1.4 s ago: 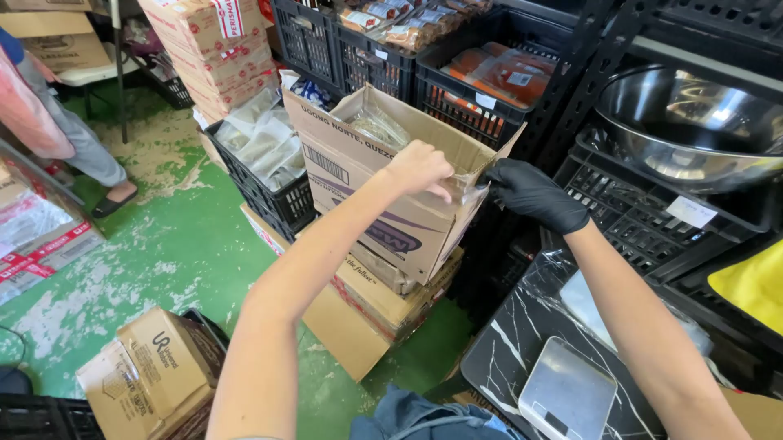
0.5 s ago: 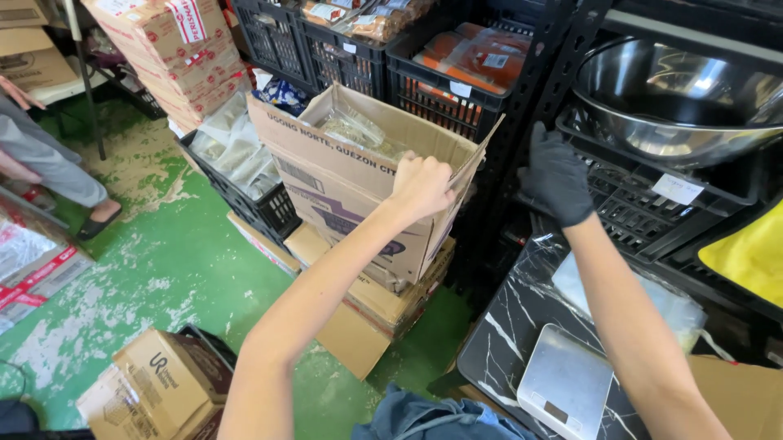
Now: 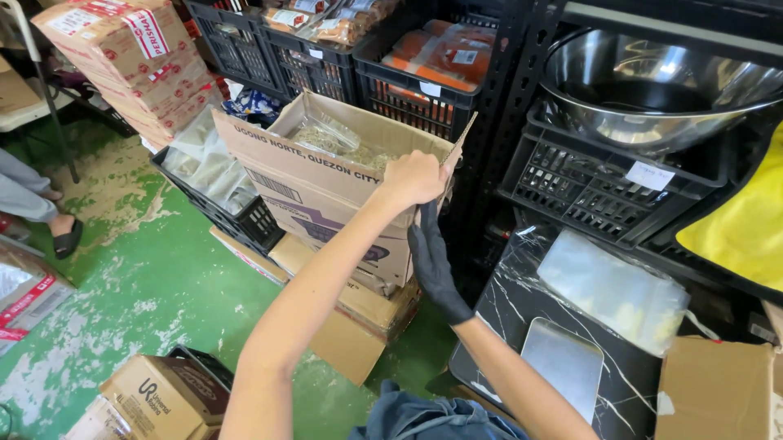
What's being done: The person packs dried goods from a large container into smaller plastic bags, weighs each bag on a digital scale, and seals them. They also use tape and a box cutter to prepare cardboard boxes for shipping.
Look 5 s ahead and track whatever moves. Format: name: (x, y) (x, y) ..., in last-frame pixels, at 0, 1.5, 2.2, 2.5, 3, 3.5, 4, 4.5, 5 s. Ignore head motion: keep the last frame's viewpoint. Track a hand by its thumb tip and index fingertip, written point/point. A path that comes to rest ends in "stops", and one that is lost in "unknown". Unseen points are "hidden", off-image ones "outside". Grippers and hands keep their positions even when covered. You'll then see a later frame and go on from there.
open cardboard box with purple print: (343, 189) (395, 182) stops
left hand: (446, 172)/(430, 179) outside outside outside outside outside outside outside outside
right hand: (412, 223)/(417, 198) outside outside outside outside outside outside outside outside

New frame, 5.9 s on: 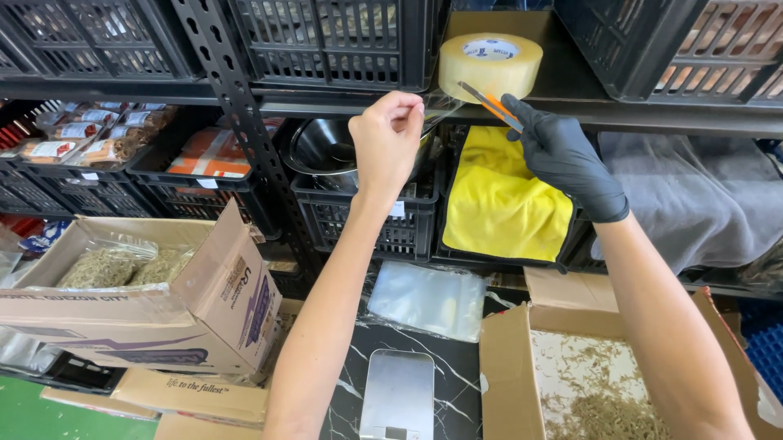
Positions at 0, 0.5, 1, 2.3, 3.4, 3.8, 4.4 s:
open cardboard box with purple print: (147, 299) (147, 299) (147, 299) (18, 340) (17, 310) outside outside
orange box cutter: (499, 110) (535, 147) hidden hidden hidden hidden hidden
strip of clear tape: (438, 108) (428, 94) (383, 114) outside (9, 320) outside outside
left hand: (420, 106)/(425, 99) (407, 93)/(414, 90) (360, 101)/(368, 112) outside (13, 310)/(6, 327) outside outside
right hand: (524, 141)/(498, 103) (545, 166)/(522, 127) (517, 65)/(528, 26) outside outside outside outside

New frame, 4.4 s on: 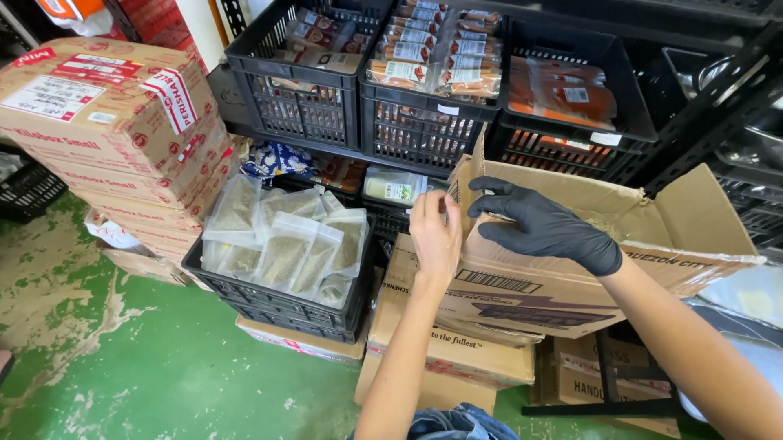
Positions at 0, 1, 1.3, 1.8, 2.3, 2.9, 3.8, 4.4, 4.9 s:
open cardboard box with purple print: (587, 251) (603, 258) (604, 256) (580, 250) (572, 246) (581, 241) (589, 245) stops
strip of clear tape: (455, 208) (460, 206) (460, 204) (450, 208) (467, 203) (468, 214) (469, 211) (475, 233) (471, 228)
left hand: (446, 196)/(449, 202) (446, 191)/(449, 196) (445, 191)/(450, 195) (434, 192)/(443, 197) (459, 184)/(471, 187) (471, 218)/(442, 162) (465, 204)/(472, 198) (488, 253)/(464, 215) (500, 250)/(464, 213)
right hand: (479, 231)/(470, 213) (473, 244)/(465, 197) (474, 247)/(464, 199) (482, 240)/(480, 202) (488, 239)/(477, 203) (487, 242)/(479, 210) (493, 246)/(473, 201) (489, 241)/(493, 211) (467, 223)/(473, 214)

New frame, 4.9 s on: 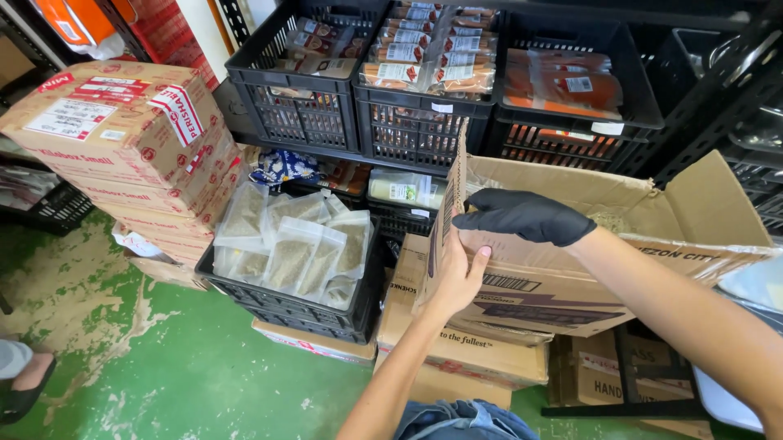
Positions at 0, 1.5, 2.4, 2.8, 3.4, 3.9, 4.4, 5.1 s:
open cardboard box with purple print: (587, 244) outside stops
left hand: (492, 247)/(456, 211) outside outside outside outside outside outside outside
right hand: (457, 221)/(465, 212) outside outside outside outside outside outside outside

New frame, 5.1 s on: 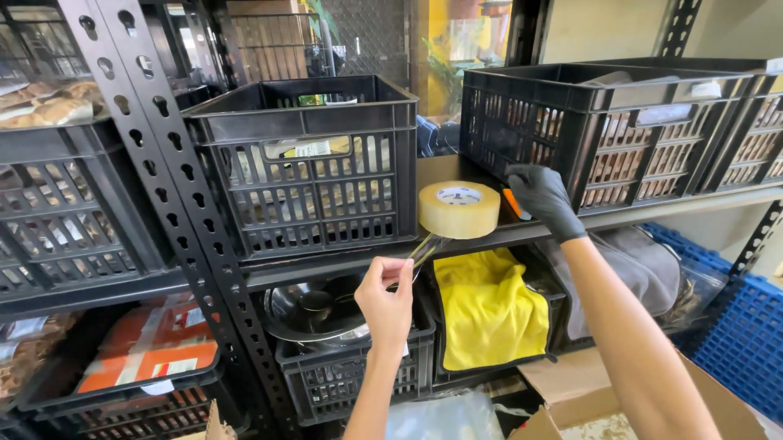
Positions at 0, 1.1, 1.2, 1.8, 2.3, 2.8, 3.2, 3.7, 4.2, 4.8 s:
open cardboard box with purple print: (214, 428) (214, 428) (214, 428) (214, 428) (214, 428) (214, 428) outside outside outside outside
orange box cutter: (515, 203) (511, 262) (508, 261) (488, 277) (513, 207) hidden hidden hidden hidden hidden
strip of clear tape: (423, 251) (419, 246) (416, 245) (424, 243) (397, 247) (199, 380) (94, 427) (85, 406) (284, 406) (227, 415)
left hand: (413, 262)/(407, 266) (405, 258)/(401, 259) (406, 258)/(404, 258) (404, 257)/(402, 258) (366, 232)/(356, 237) (158, 345)/(149, 347) (23, 408)/(15, 414) (63, 387)/(68, 389) (282, 378)/(273, 384) (240, 395)/(225, 395)
right hand: (508, 179)/(504, 170) (524, 279)/(523, 261) (521, 277)/(519, 256) (502, 286)/(500, 276) (534, 216)/(521, 194) (259, 418)/(263, 437) outside outside outside/(178, 432) outside/(195, 429)

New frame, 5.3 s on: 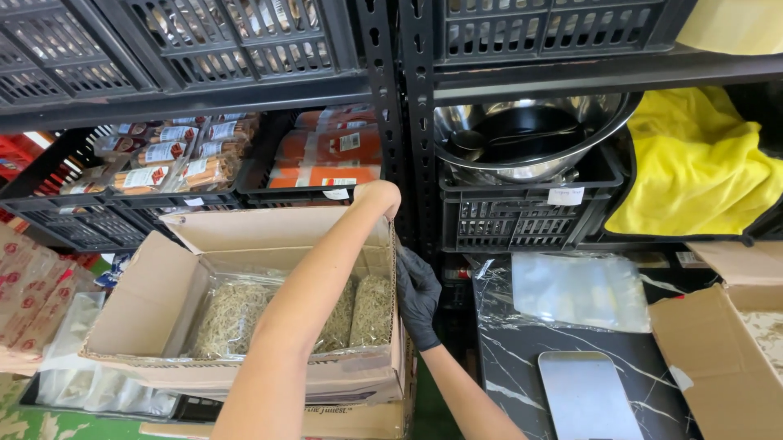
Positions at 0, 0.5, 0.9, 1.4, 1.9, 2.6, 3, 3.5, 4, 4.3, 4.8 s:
open cardboard box with purple print: (263, 312) (264, 308) (278, 300) (294, 307) (295, 269) stops
roll of clear packing tape: (734, 24) (734, 24) (734, 24) (734, 24) (734, 24) outside outside outside outside stops
left hand: (394, 218)/(378, 211) (381, 206)/(379, 195) (398, 223)/(412, 220) (404, 227)/(404, 225) (527, 150)/(524, 154) (772, 34)/(738, 7) (779, 6)/outside (765, 6)/outside (750, 27)/(746, 40) (728, 26)/(724, 31) (699, 36)/(694, 34)
right hand: (393, 263)/(402, 251) (409, 294)/(401, 262) (391, 243)/(400, 235) (401, 239)/(412, 228) (544, 175)/(548, 162) outside outside outside outside outside (772, 24)/outside

